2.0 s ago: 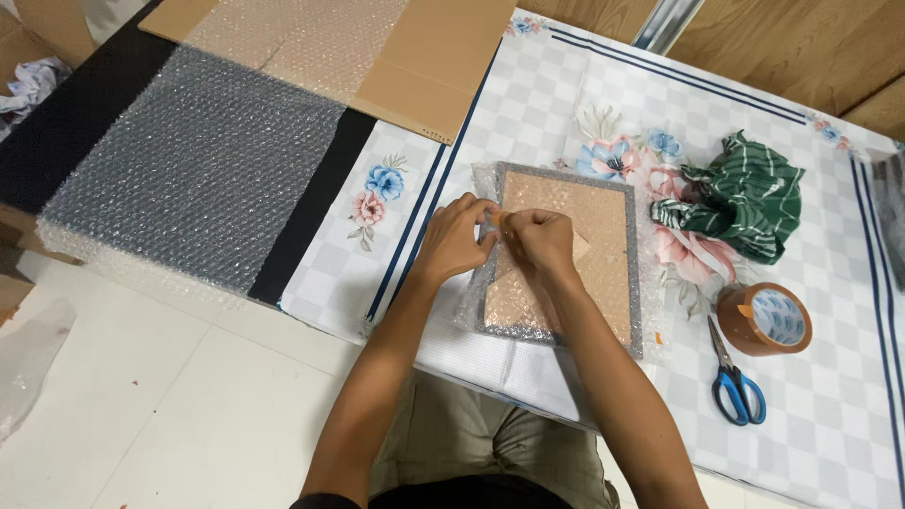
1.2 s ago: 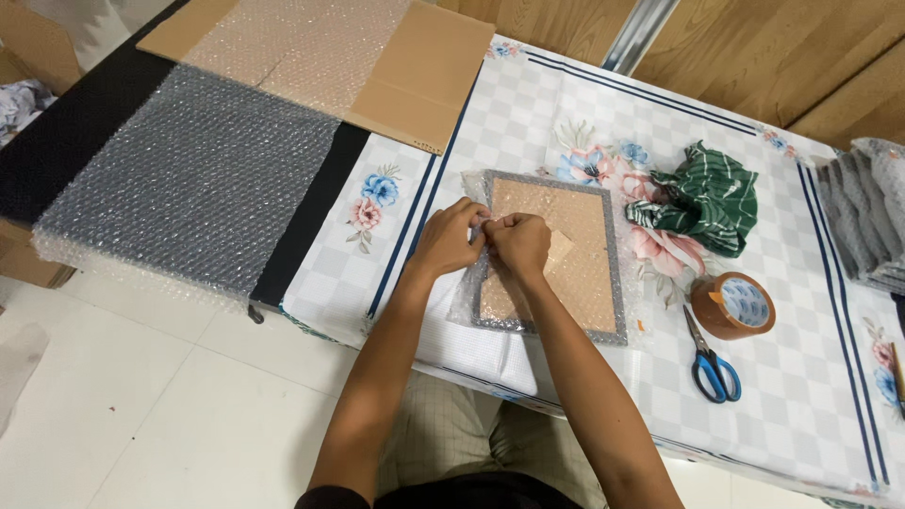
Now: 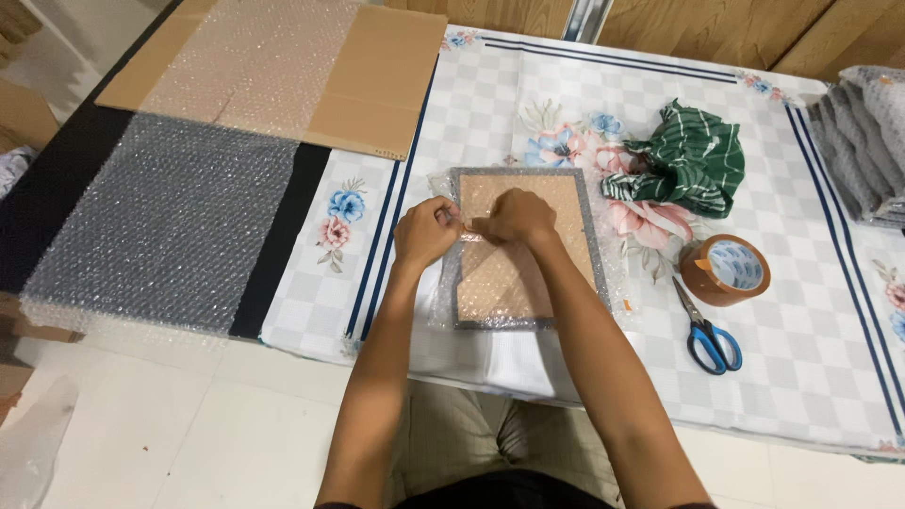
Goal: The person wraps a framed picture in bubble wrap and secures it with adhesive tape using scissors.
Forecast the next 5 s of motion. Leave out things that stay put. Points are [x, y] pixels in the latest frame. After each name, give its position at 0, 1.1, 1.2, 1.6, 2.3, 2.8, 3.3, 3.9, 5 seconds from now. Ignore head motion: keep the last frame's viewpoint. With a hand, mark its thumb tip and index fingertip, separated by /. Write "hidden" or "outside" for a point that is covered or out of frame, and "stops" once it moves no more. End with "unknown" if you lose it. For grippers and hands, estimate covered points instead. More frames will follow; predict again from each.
small piece of brown tape: [703, 264] [703, 264] [703, 263] [705, 257] [633, 212] [462, 141] [467, 132] [474, 111] [480, 122]
left hand: [455, 226]/[459, 221] [679, 264]/[678, 256] [690, 265]/[683, 263] [696, 258]/[697, 259] [596, 211]/[585, 206] [433, 169]/[420, 167] [441, 162]/[435, 159] [431, 170]/[421, 150] [457, 176]/[460, 146]
right hand: [471, 232]/[498, 225] [764, 277]/[756, 268] [749, 278]/[748, 268] [750, 281]/[748, 271] [635, 212]/[637, 211] [476, 175]/[468, 147] [444, 176]/[463, 137] [451, 160]/[462, 122] [470, 152]/[481, 123]

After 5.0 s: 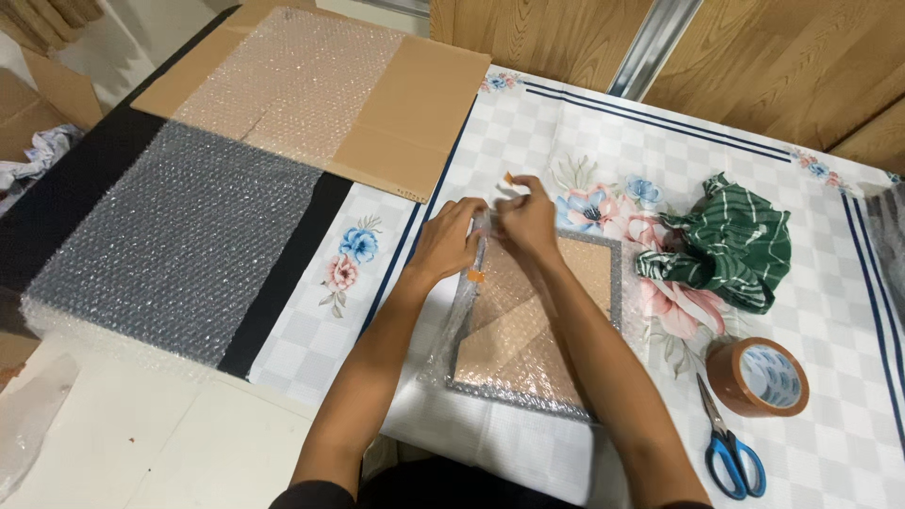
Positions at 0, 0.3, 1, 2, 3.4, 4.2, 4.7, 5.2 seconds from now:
small piece of brown tape: [509, 178] [492, 218] [491, 217] [487, 224] hidden [497, 236] stops
left hand: [477, 230]/[484, 201] [479, 234]/[487, 216] [470, 228]/[481, 223] [479, 233]/[489, 218] [504, 228]/[508, 218] [708, 395]/[721, 371] [762, 417]/[778, 354] [743, 420]/[777, 361]
right hand: [494, 207]/[510, 177] [498, 222]/[497, 224] [496, 222]/[492, 228] [502, 229]/[497, 235] [557, 265]/[567, 239] [734, 405]/[747, 397] [774, 414]/[786, 400] [816, 429]/[870, 401]

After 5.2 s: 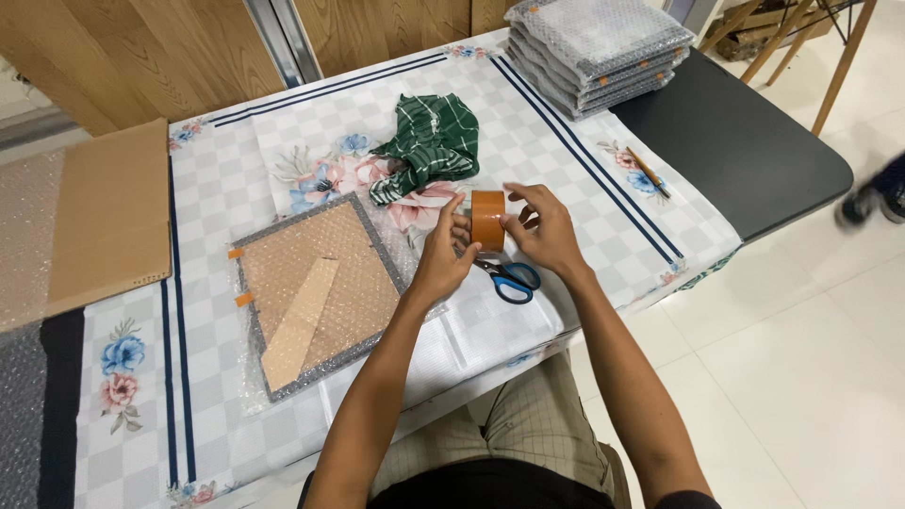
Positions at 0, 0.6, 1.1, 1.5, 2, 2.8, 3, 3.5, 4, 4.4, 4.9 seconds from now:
blue-handled scissors: [505, 276] [505, 276] [505, 276] [505, 276] [505, 276] [511, 281] [572, 265] [560, 218] [546, 214] stops
left hand: [477, 244]/[459, 191] [483, 230]/[485, 194] [485, 207]/[483, 211] [485, 203]/[483, 203] [487, 208]/[487, 207] [480, 214]/[482, 203] stops
right hand: [504, 215]/[511, 175] [500, 216]/[498, 205] [502, 212]/[502, 209] [500, 207]/[500, 212] [500, 204]/[501, 210] [524, 295]/[527, 280] [587, 284]/[588, 269] [564, 238]/[574, 210] [556, 228]/[554, 200] [559, 222]/[555, 204] [548, 235]/[549, 202]

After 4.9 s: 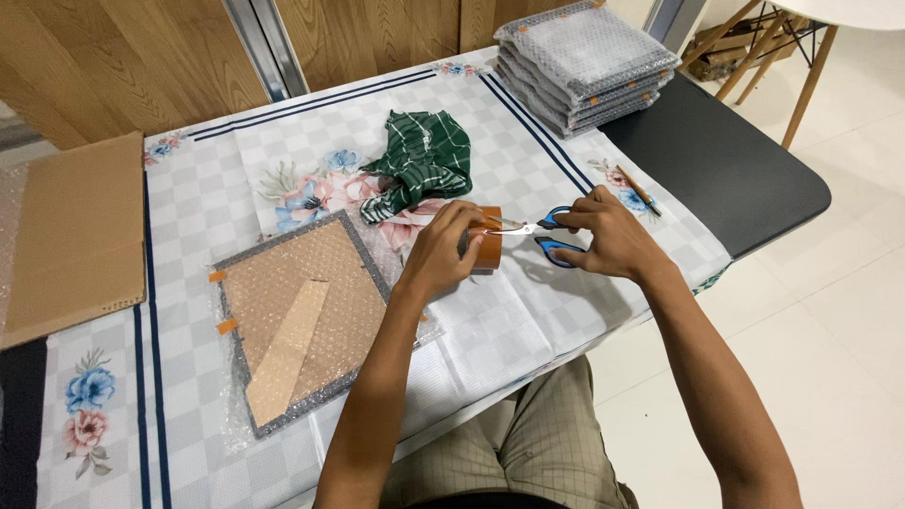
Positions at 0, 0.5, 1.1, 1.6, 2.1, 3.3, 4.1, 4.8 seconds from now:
roll of brown tape: [485, 238] [484, 236] [450, 238] [418, 236] stops
blue-handled scissors: [544, 232] [524, 229] [483, 240] [409, 249] [315, 267] [319, 280] [321, 279] [326, 277]
small piece of brown tape: hidden hidden [430, 195] [267, 233] [243, 250] [269, 249] stops
left hand: [480, 238]/[482, 223] [480, 239]/[483, 224] [446, 235]/[427, 196] [256, 257]/[259, 245] [237, 270]/[239, 257] [258, 269]/[243, 247] [264, 268]/[257, 249] [264, 269]/[261, 252]
right hand: [548, 256]/[548, 223] [534, 246]/[527, 223] [469, 264]/[482, 242] [422, 268]/[429, 245] [318, 277]/[309, 267] [333, 292]/[323, 295] [332, 292]/[324, 295] [338, 289]/[332, 293]

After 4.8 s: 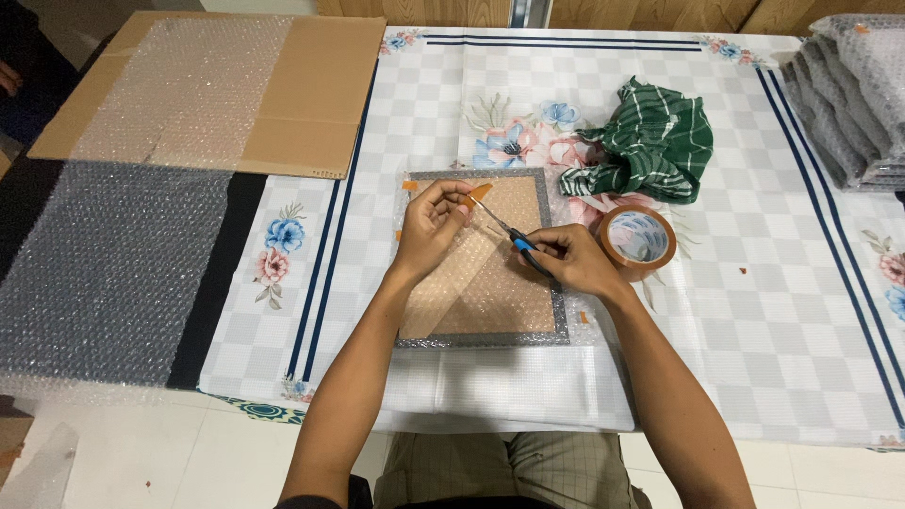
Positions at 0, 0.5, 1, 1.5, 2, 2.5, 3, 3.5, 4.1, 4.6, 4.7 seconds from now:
small piece of brown tape: [481, 191] [482, 188] [483, 189] [487, 190] [482, 183] [469, 182] [511, 228] [517, 221] [391, 310] [397, 310] [400, 309]
small piece of brown tape: hidden [468, 204] [469, 205] [473, 208] [471, 205] [457, 200] [491, 238] [396, 225] [349, 320] [346, 316] hidden
left hand: [465, 206]/[469, 187] [462, 219]/[471, 190] [458, 224]/[474, 190] [463, 223]/[478, 190] [465, 221]/[478, 189] [450, 210]/[459, 180] [488, 246]/[505, 224] [402, 241]/[409, 212] [389, 351]/[326, 292] [389, 344]/[306, 316] [389, 347]/[322, 324]
right hand: [524, 257]/[515, 257] [528, 251]/[518, 254] [529, 252]/[519, 254] [531, 251]/[517, 253] [536, 254]/[528, 248] [535, 262]/[536, 247] [522, 231]/[523, 220] [527, 230]/[531, 226] [410, 332]/[399, 313] [416, 340]/[408, 312] [418, 339]/[412, 311]

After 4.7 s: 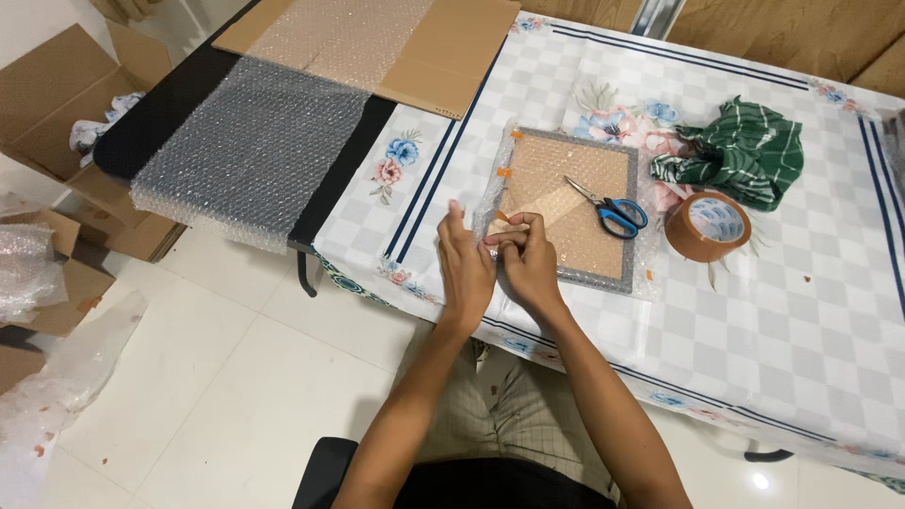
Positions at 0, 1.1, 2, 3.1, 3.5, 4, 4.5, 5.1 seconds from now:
small piece of brown tape: [502, 216] [504, 198] [497, 189] [497, 241] [492, 244] hidden hidden [504, 243]
left hand: [480, 250]/[444, 203] [489, 253]/[427, 205] [486, 258]/[429, 223] [499, 261]/[483, 239] [500, 262]/[489, 244] [498, 264]/[490, 246] [502, 263]/[502, 242] [555, 267]/[570, 229]
right hand: [509, 245]/[511, 220] [497, 222]/[517, 202] [488, 222]/[508, 197] [496, 244]/[505, 248] [495, 244]/[500, 246] [500, 245]/[508, 248] [507, 249]/[521, 246] [590, 233]/[589, 215]

